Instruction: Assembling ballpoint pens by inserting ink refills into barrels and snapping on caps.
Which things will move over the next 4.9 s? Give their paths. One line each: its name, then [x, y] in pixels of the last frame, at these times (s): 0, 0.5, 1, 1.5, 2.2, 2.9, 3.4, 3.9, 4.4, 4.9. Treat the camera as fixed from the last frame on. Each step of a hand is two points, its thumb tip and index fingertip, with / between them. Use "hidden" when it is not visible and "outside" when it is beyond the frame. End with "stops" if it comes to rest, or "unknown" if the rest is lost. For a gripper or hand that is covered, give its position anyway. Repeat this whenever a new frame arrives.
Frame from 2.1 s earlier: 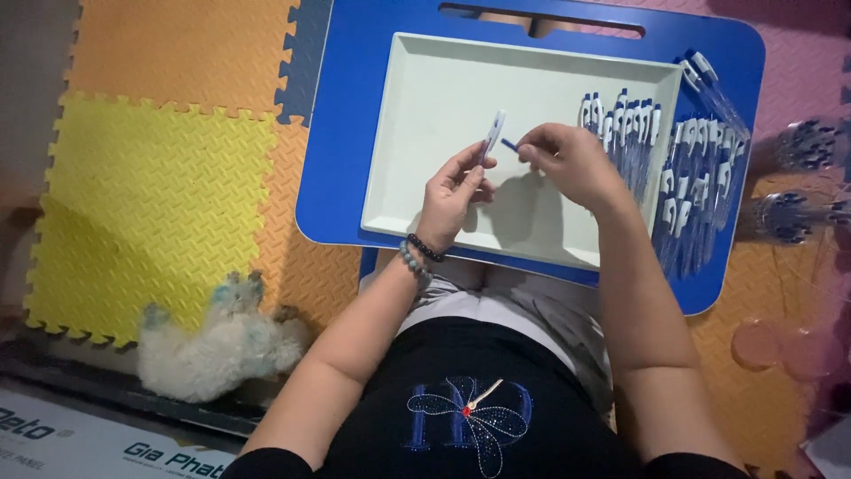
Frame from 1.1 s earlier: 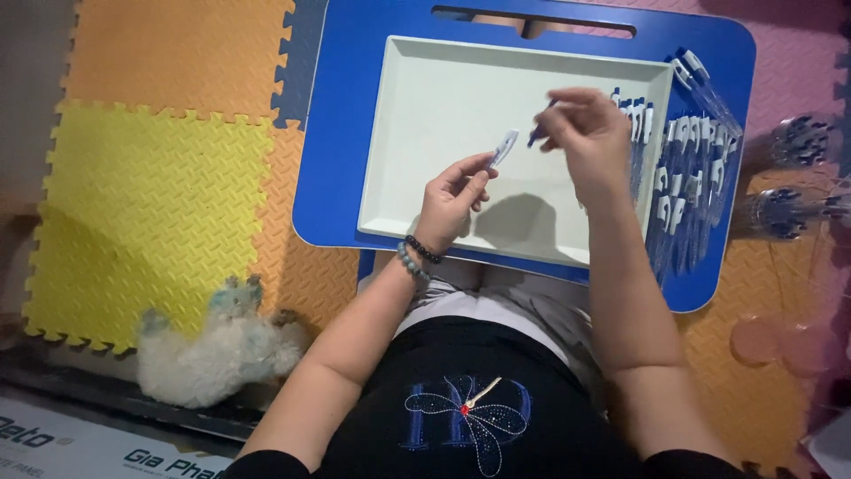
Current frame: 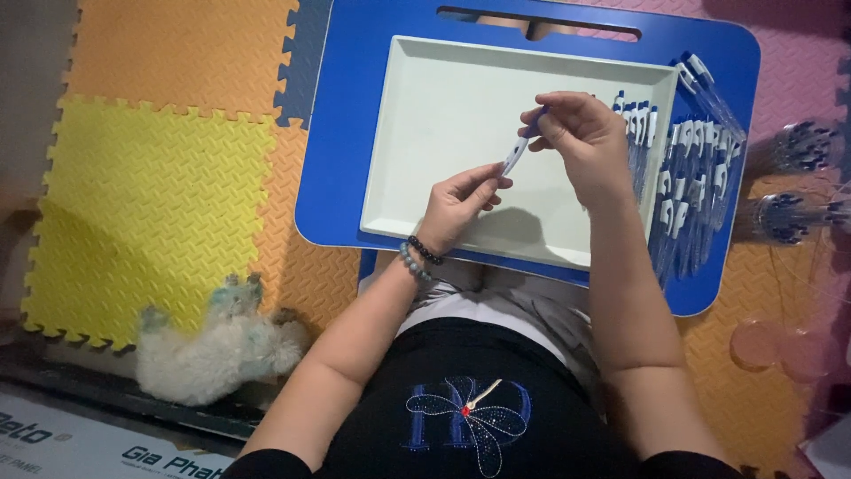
blue pen plunger: [533, 122] [527, 118] [523, 116] [523, 121] [525, 125] [505, 129] [503, 131] [510, 124] [524, 129] [528, 131]
right hand: [541, 116]/[538, 99] [529, 115]/[528, 92] [531, 115]/[521, 93] [524, 117]/[524, 98] [529, 114]/[532, 100] [507, 126]/[498, 110] [508, 128]/[491, 113] [506, 133]/[515, 118] [529, 118]/[531, 107] [533, 118]/[538, 121]

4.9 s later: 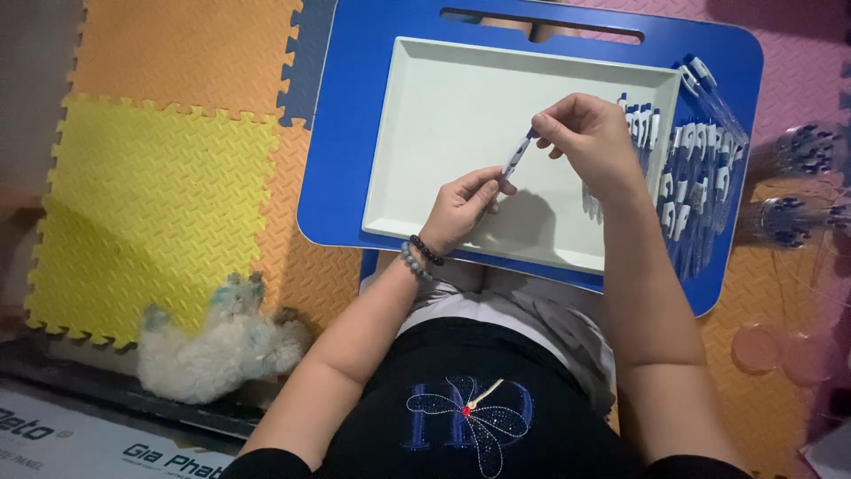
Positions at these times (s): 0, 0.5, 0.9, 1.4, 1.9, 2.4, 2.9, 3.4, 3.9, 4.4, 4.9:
blue pen plunger: [531, 133] [528, 138] [527, 142] [526, 140] [526, 139] [526, 137] [527, 137] [527, 137] [527, 136] [505, 132] [513, 128]
bunch of clear ballpoint pens: [637, 146] [637, 146] [637, 146] [637, 146] [637, 146] [637, 146] [637, 146] [637, 146] [637, 146] [621, 150] [595, 159]
left hand: [495, 182]/[506, 168] [494, 183]/[507, 169] [494, 183]/[506, 170] [494, 183]/[507, 170] [496, 183]/[508, 170] [496, 185]/[505, 167] [497, 186]/[505, 166] [500, 194]/[505, 167] [501, 191]/[506, 166] [503, 195]/[493, 152] [513, 190]/[496, 146]
right hand: [535, 120]/[541, 123] [529, 129]/[536, 132] [527, 131]/[533, 137] [528, 131]/[534, 135] [529, 131]/[532, 136] [531, 129]/[530, 130] [532, 130]/[532, 132] [532, 131]/[532, 133] [534, 135]/[528, 134] [568, 164]/[622, 120] [587, 175]/[607, 138]

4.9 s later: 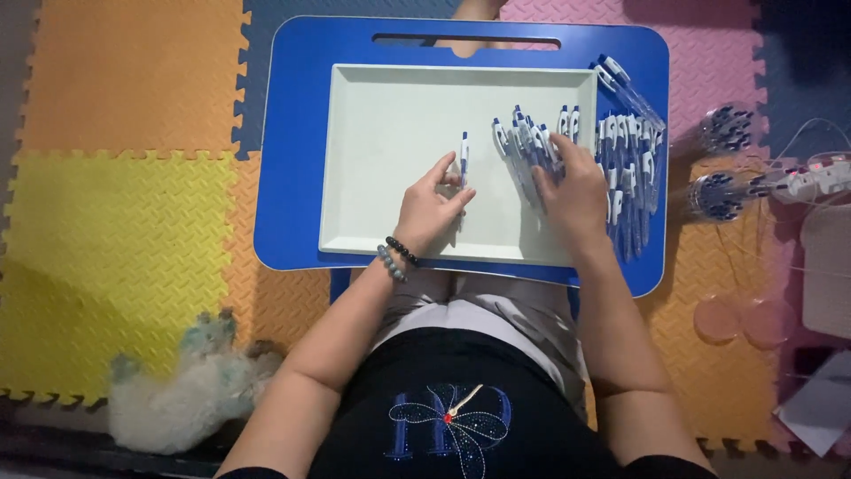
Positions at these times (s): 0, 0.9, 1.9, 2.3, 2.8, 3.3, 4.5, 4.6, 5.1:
blue pen plunger: [464, 136] [465, 132] [460, 135] [467, 138] [472, 142] [478, 148] [465, 135] stops
bunch of clear ballpoint pens: [537, 157] [539, 150] [546, 148] [557, 136] [564, 133] [565, 142] stops
left hand: [472, 195]/[450, 154] [467, 188]/[458, 158] [459, 194]/[459, 163] [460, 196]/[461, 166] [461, 197]/[465, 167] [464, 186]/[468, 173] [458, 180]/[462, 157] [458, 182]/[460, 157] [464, 185]/[463, 163]
right hand: [539, 173]/[552, 136] [486, 186]/[484, 173] [543, 154]/[574, 121] [536, 153]/[545, 134] [517, 143]/[527, 136] [484, 145]/[483, 154] [463, 170]/[467, 150] [461, 172]/[464, 153] [461, 174]/[465, 159]

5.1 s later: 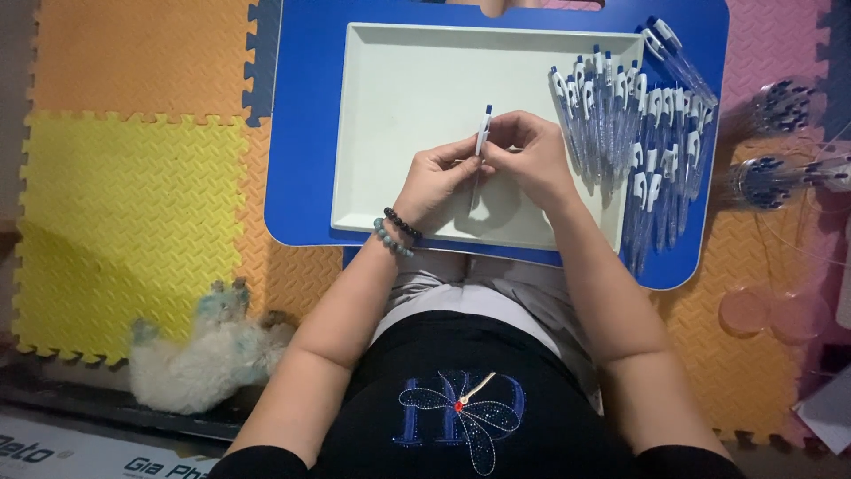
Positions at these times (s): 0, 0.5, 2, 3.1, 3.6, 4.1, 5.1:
clear pen barrel with white clip: [477, 158] [479, 160] [473, 155] [475, 144] [470, 141] [473, 142] [479, 152]
blue pen plunger: [488, 109] [492, 112] [465, 107] [449, 109] [480, 97] [475, 95] [488, 105]
left hand: [485, 160]/[485, 135] [486, 161]/[483, 139] [478, 158]/[464, 128] [470, 144]/[469, 129] [468, 145]/[471, 117] [473, 150]/[469, 135] [476, 163]/[477, 148]

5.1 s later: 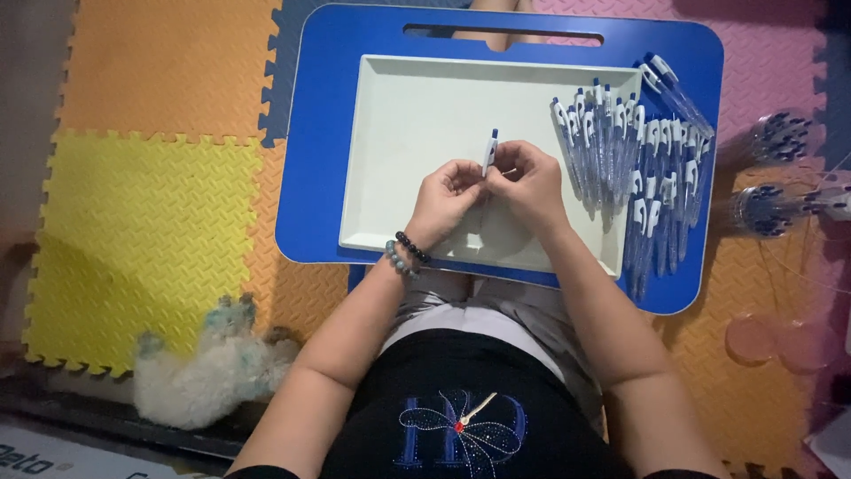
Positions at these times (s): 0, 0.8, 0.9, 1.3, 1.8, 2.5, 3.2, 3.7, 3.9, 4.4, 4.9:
clear pen barrel with white clip: [485, 177] [489, 174] [488, 175] [475, 175] [473, 174] [458, 164] [473, 179] stops
blue pen plunger: [495, 133] [504, 132] [503, 133] [477, 127] [469, 127] [473, 128] [468, 137] stops
clear pen with white clip and blue button: [565, 145] [565, 145] [565, 145] [566, 140] [562, 148] [494, 189] [540, 156] [526, 166] [526, 166] [525, 167] [518, 173]
left hand: [483, 187]/[483, 173] [489, 186]/[488, 171] [490, 185]/[487, 172] [474, 179]/[468, 167] [471, 177]/[461, 152] [482, 170]/[475, 146] [476, 185]/[472, 156] stops
right hand: [488, 172]/[492, 157] [494, 170]/[498, 154] [494, 171]/[495, 156] [567, 139]/[565, 135] [565, 160]/[573, 157] [497, 200]/[495, 193] [508, 163]/[524, 156] [494, 164]/[509, 159] [493, 163]/[509, 158] [493, 161]/[508, 157] [486, 170]/[500, 166]

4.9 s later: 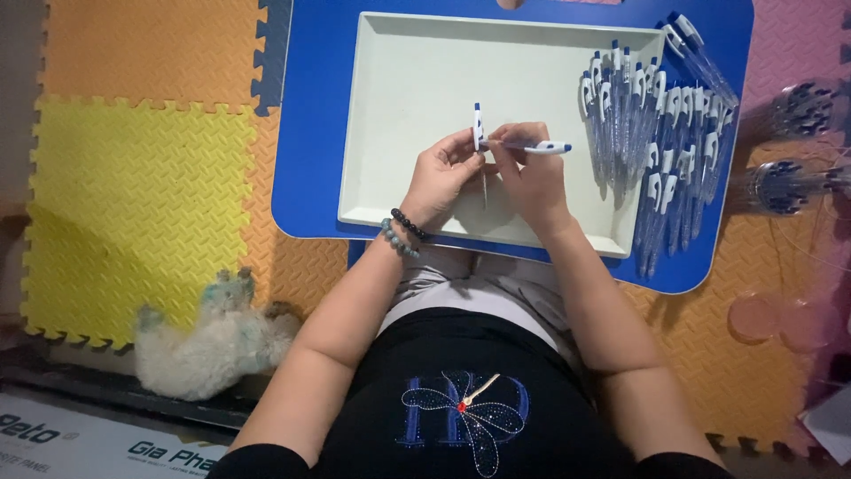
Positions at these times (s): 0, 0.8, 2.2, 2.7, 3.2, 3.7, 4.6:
clear pen barrel with white clip: [480, 153] [479, 152] [484, 173] [483, 172] [479, 177] [474, 179] [447, 171]
blue pen plunger: [477, 106] [476, 105] [504, 124] [502, 119] [503, 130] [499, 128] [523, 122]
clear pen with white clip and blue button: [527, 145] [527, 147] [569, 105] stops
left hand: [485, 158]/[479, 129] [484, 157]/[479, 129] [487, 158]/[497, 143] [480, 157]/[493, 146] [483, 163]/[489, 147] [475, 159]/[485, 148] [463, 151]/[471, 145]
right hand: [493, 142]/[507, 137] [492, 142]/[507, 137] [506, 108]/[504, 118] [510, 99]/[502, 106] [504, 112]/[511, 120] [503, 115]/[499, 117] [511, 111]/[514, 105]

